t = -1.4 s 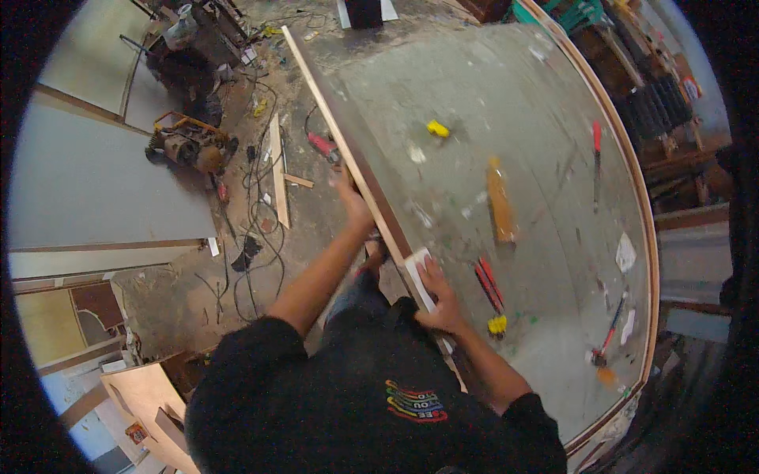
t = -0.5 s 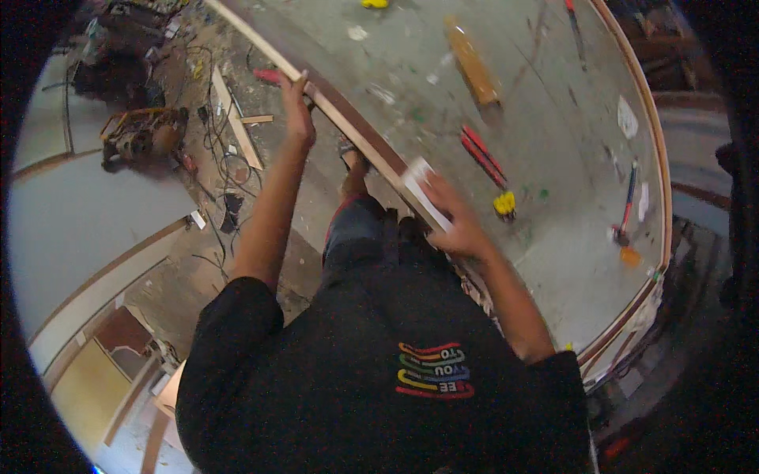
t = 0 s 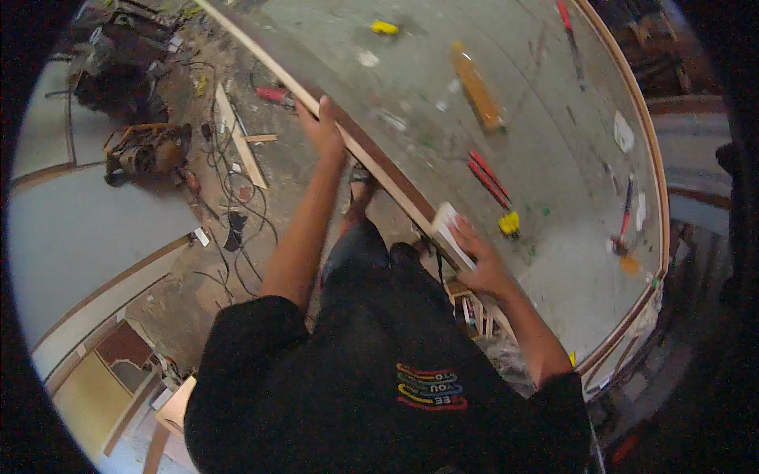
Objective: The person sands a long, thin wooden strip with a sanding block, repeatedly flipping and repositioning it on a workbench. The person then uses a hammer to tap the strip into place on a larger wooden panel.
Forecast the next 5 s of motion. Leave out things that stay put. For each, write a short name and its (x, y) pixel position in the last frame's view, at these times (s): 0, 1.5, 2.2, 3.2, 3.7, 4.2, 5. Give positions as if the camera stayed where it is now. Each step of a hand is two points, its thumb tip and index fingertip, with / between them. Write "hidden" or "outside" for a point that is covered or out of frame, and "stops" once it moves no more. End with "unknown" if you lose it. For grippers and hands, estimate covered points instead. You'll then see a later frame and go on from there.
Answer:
white sanding block: (453, 236) (301, 68) (513, 311) (433, 200) (540, 351) (534, 343) (451, 253)
left hand: (323, 97)/(297, 90) (300, 128)/(311, 101) (349, 108)/(308, 96) (320, 119)/(323, 112) (392, 199)/(395, 166) (397, 212)/(406, 180) (386, 200)/(413, 180)
right hand: (460, 271)/(452, 229) (276, 69)/(283, 44) (508, 332)/(516, 297) (427, 229)/(427, 186) (529, 352)/(540, 339) (521, 344)/(533, 330) (431, 275)/(441, 245)

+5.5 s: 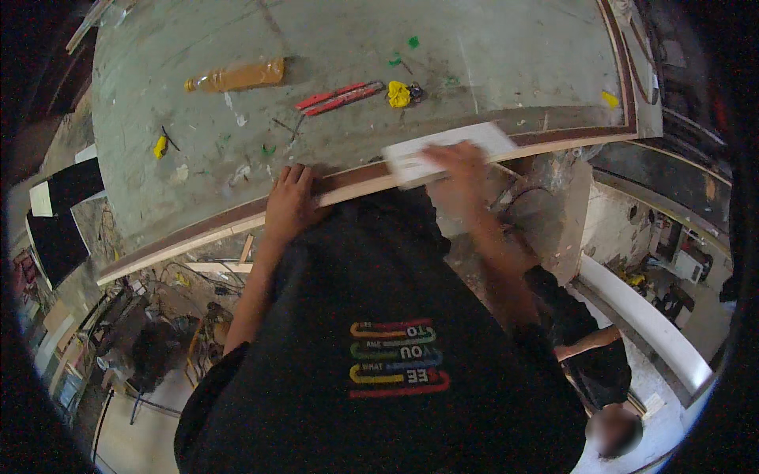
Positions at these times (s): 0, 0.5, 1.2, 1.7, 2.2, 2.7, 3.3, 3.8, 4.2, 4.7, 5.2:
white sanding block: (449, 154) (497, 144) (443, 149) (552, 132) (457, 145) (512, 131) (548, 129) (589, 126) (608, 123) stops
left hand: (321, 206)/(313, 172) (320, 209)/(315, 174) (322, 204)/(312, 174) (314, 200)/(307, 173) (318, 199)/(315, 171) (479, 165)/(490, 126) (534, 148)/(542, 121) (586, 139)/(581, 116) (603, 129)/(601, 115) (595, 131)/(592, 117) (602, 129)/(599, 117)
right hand: (436, 176)/(424, 154) (495, 165)/(479, 138) (440, 175)/(420, 153) (541, 142)/(542, 128) (441, 168)/(430, 148) (513, 157)/(508, 141) (614, 128)/(616, 133) (630, 151)/(624, 134) (627, 153)/(622, 136) stops

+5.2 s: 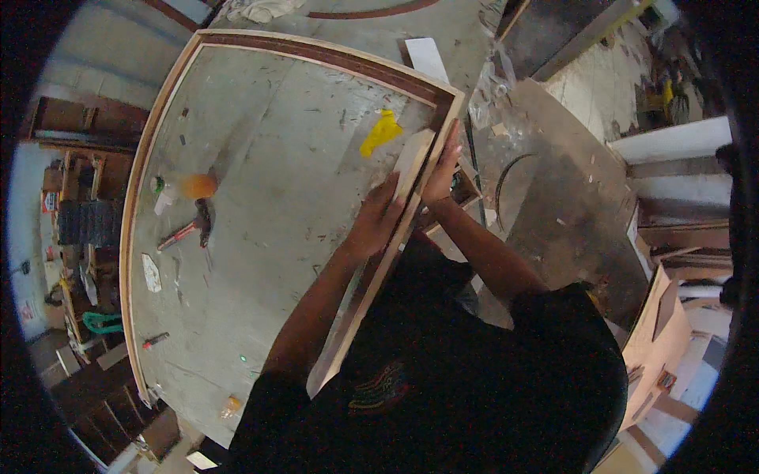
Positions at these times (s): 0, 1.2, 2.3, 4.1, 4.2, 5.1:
white sanding block: (408, 168) (421, 131) (407, 154) (407, 162) (408, 157) (346, 288)
left hand: (402, 200)/(395, 175) (423, 159)/(413, 139) (399, 174)/(400, 157) (406, 251)/(395, 229) (405, 249)/(392, 229) (346, 339)/(317, 343)
right hand: (464, 146)/(454, 120) (452, 142)/(451, 120) (446, 139)/(448, 118) (427, 153)/(407, 124) (426, 148)/(403, 121) (371, 285)/(327, 292)

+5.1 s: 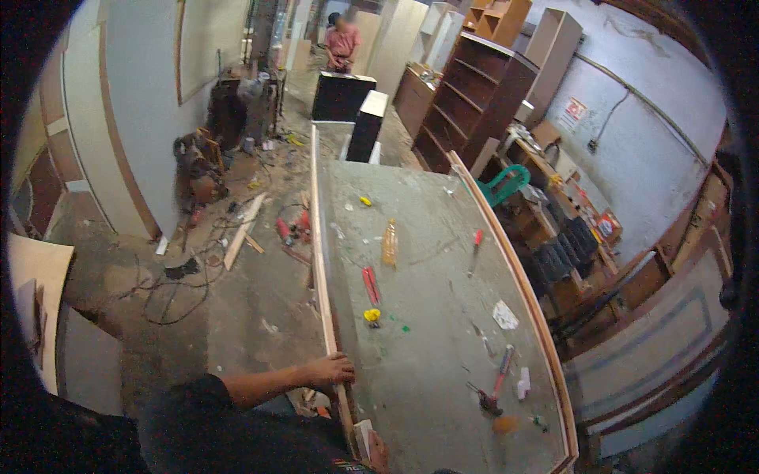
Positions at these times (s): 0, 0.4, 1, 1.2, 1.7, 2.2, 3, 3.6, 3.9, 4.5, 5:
white sanding block: (364, 441) (350, 393) (352, 334) (340, 286) (316, 175) (319, 200) (321, 155) (317, 143) (315, 152) (321, 209) (323, 223)
left hand: (332, 397)/(353, 380) (324, 313)/(317, 294) (320, 303)/(333, 311) (312, 284)/(327, 304) (302, 170)/(304, 176) (310, 161)/(316, 168) (313, 171)/(322, 178) (311, 163)/(320, 175) (306, 154)/(316, 170) (317, 169)/(318, 173) (320, 170)/(318, 171)
right hand: (349, 454)/(373, 427) (337, 413)/(359, 383) (344, 326)/(356, 321) (334, 275)/(345, 262) (312, 172)/(323, 167) (310, 202)/(323, 196) (318, 149)/(325, 147) (314, 136)/(321, 137) (310, 147)/(320, 147) (306, 208)/(322, 196) (313, 217)/(326, 210)

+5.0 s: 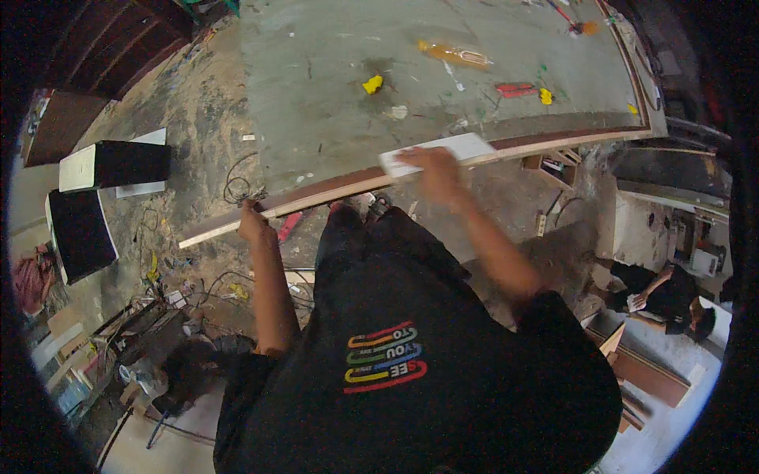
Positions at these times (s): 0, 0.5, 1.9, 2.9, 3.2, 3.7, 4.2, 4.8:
white sanding block: (436, 155) (413, 157) (225, 217) (349, 153) (357, 158) (360, 168) (448, 145) (493, 138)
left hand: (250, 199)/(253, 202) (188, 244)/(192, 234) (188, 231)/(190, 212) (317, 175)/(327, 151) (331, 175)/(346, 150) (352, 194)/(359, 153) (441, 165)/(440, 140) (494, 146)/(484, 136)
right hand: (418, 175)/(398, 156) (421, 170)/(407, 148) (245, 228)/(222, 215) (431, 218)/(443, 204) (443, 232)/(456, 222) (519, 149)/(539, 155) (557, 151)/(556, 145) (554, 148)/(552, 150)

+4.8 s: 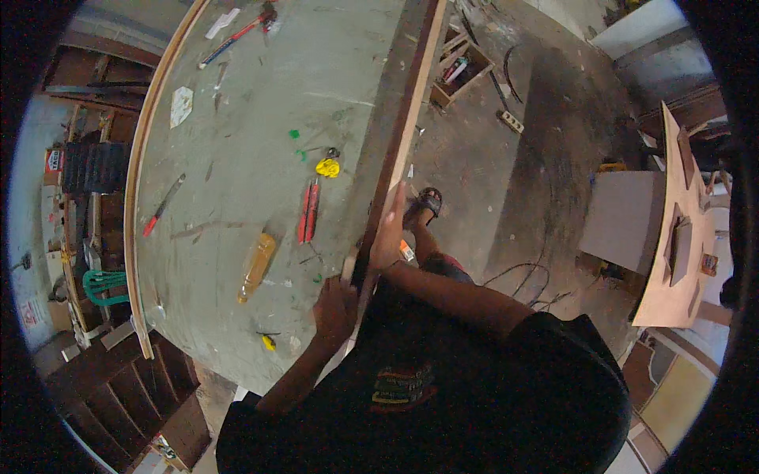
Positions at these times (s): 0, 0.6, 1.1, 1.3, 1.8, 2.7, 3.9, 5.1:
white sanding block: (350, 273) (383, 140) (406, 57) (414, 26) outside outside (578, 116) (561, 109)
left hand: (355, 286)/(344, 281) (396, 127)/(383, 117) (421, 45)/(408, 33) (428, 20)/(415, 9) outside outside outside outside
right hand: (392, 213)/(404, 183) (400, 179)/(408, 157) (406, 128)/(409, 116) (401, 128)/(404, 120) (454, 31)/(449, 44) outside (563, 112)/(565, 119) (553, 108)/(549, 112)

